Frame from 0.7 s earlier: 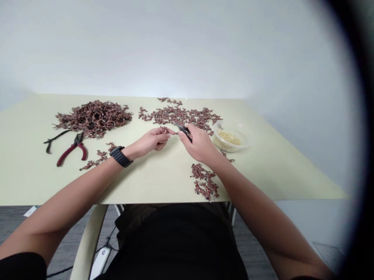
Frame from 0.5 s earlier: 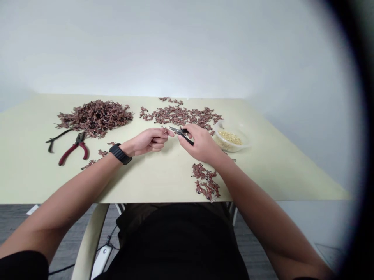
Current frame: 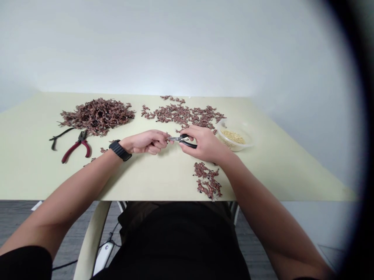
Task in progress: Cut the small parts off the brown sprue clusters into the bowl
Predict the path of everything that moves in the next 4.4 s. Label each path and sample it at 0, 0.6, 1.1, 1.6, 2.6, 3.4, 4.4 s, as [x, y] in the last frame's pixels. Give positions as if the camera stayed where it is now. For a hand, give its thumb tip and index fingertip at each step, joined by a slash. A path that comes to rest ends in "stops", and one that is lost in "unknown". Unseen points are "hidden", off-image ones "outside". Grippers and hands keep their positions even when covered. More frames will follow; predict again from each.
black-handled pliers: [184, 141] [184, 142] [183, 142] [184, 143] [185, 135] [189, 132] [185, 136]
small brown plastic piece: [168, 139] [169, 141] [169, 142] [170, 143] [171, 133] stops
left hand: [167, 145]/[167, 143] [167, 147]/[168, 145] [167, 148]/[170, 147] [167, 148]/[170, 148] [176, 136]/[179, 136] [169, 131]/[176, 132] [169, 133]/[169, 138]
right hand: [182, 145]/[180, 137] [182, 146]/[179, 139] [181, 147]/[179, 141] [182, 147]/[179, 141] [181, 138]/[182, 135] [186, 135]/[186, 130] [183, 139]/[182, 133]

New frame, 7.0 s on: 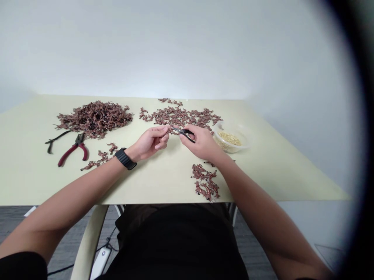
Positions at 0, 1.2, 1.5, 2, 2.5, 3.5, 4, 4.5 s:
left hand: [169, 130]/[171, 132] [170, 128]/[175, 127] [170, 130]/[175, 131] [170, 131]/[176, 129] [170, 131]/[176, 128] [172, 133]/[178, 126] [171, 130]/[176, 125] [171, 130]/[176, 130]

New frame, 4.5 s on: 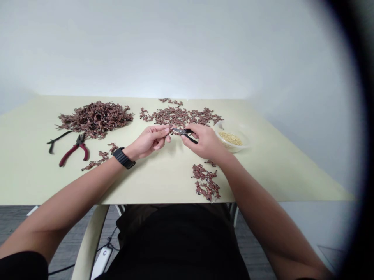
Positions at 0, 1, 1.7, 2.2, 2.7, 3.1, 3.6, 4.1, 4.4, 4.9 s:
left hand: [171, 130]/[176, 130] [175, 131]/[177, 126] [171, 139]/[171, 136] [169, 142]/[171, 132] [169, 143]/[170, 134] [171, 131]/[177, 128] [166, 133]/[174, 129] [172, 133]/[174, 138] [173, 135]/[175, 141] [172, 136]/[175, 141]
right hand: [183, 137]/[184, 135] [180, 134]/[183, 139] [181, 138]/[182, 136] [180, 138]/[181, 138] [181, 139]/[182, 139] [183, 137]/[185, 135] [180, 138]/[184, 147] [183, 137]/[184, 135] [181, 138]/[183, 138] [182, 139]/[184, 139]

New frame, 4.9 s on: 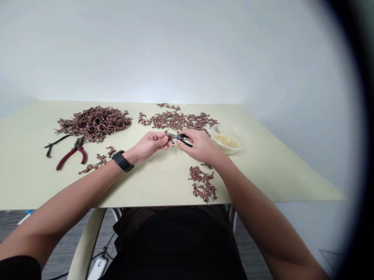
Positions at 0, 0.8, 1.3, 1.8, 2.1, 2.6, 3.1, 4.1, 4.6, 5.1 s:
black-handled pliers: [181, 138] [182, 134] [181, 137] [180, 138] [181, 140] [180, 143] [179, 144] [178, 147] [177, 148] [182, 150]
small brown plastic piece: [169, 138] [168, 134] [168, 136] [166, 134] [155, 124] [89, 109] [92, 122] hidden hidden hidden
small brown plastic piece: hidden hidden hidden hidden hidden hidden hidden hidden [108, 149] [127, 121]
left hand: [170, 139]/[172, 144] [170, 134]/[172, 140] [170, 135]/[170, 143] [170, 135]/[170, 140] [160, 128]/[160, 130] [88, 108]/[90, 112] [94, 126]/[91, 121] [107, 121]/[99, 122] [117, 152]/[108, 148] [129, 125]/[122, 129]
right hand: [179, 142]/[181, 142] [177, 136]/[180, 139] [179, 140]/[180, 139] [174, 138]/[175, 145] [179, 144]/[182, 141] [179, 146]/[181, 144] [179, 148]/[181, 147] [177, 150]/[180, 150] [176, 150]/[179, 144] [189, 128]/[186, 126]

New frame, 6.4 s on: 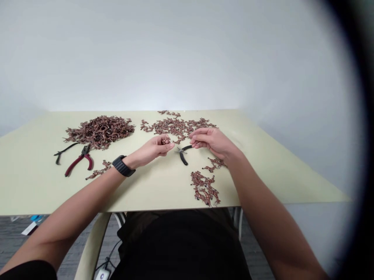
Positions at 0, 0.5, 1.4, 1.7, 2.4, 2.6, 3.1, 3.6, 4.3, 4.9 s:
small brown plastic piece: [167, 142] [169, 149] [174, 152] [171, 146] [176, 148] [176, 147] [176, 147] [175, 146] [175, 147] [172, 146]
left hand: [175, 145]/[168, 146] [183, 152]/[181, 150] [178, 154]/[178, 153] [175, 149]/[177, 144] [182, 151]/[184, 155] [181, 149]/[183, 152] [180, 150]/[181, 151] [178, 151]/[180, 152] [179, 149]/[179, 154] [175, 147]/[178, 147]
right hand: [192, 137]/[190, 137] [179, 151]/[179, 144] [179, 154]/[181, 157] [183, 150]/[184, 151] [179, 146]/[177, 147] [179, 146]/[178, 147] [179, 146]/[178, 147] [178, 146]/[178, 148] [178, 147]/[178, 145] [220, 137]/[220, 139]

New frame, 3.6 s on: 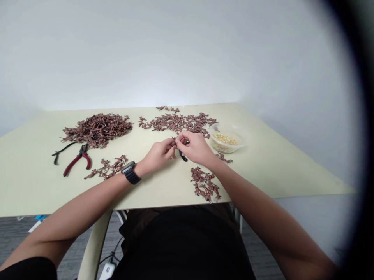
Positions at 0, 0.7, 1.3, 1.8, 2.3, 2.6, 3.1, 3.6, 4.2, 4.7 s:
left hand: [177, 148]/[179, 148] [177, 145]/[178, 150] [174, 143]/[176, 143] [174, 145]/[177, 144] [176, 145]/[178, 145] [178, 143]/[184, 142] [180, 145]/[184, 149] [178, 143]/[181, 149] [180, 144]/[182, 153] [181, 146]/[181, 157]
right hand: [177, 143]/[177, 144] [176, 144]/[177, 141] [220, 131]/[220, 134] [220, 135]/[218, 134] [215, 127]/[216, 129] [186, 138]/[188, 141] [183, 139]/[182, 140] [181, 139]/[180, 141] [181, 142]/[180, 145] [179, 143]/[181, 146]

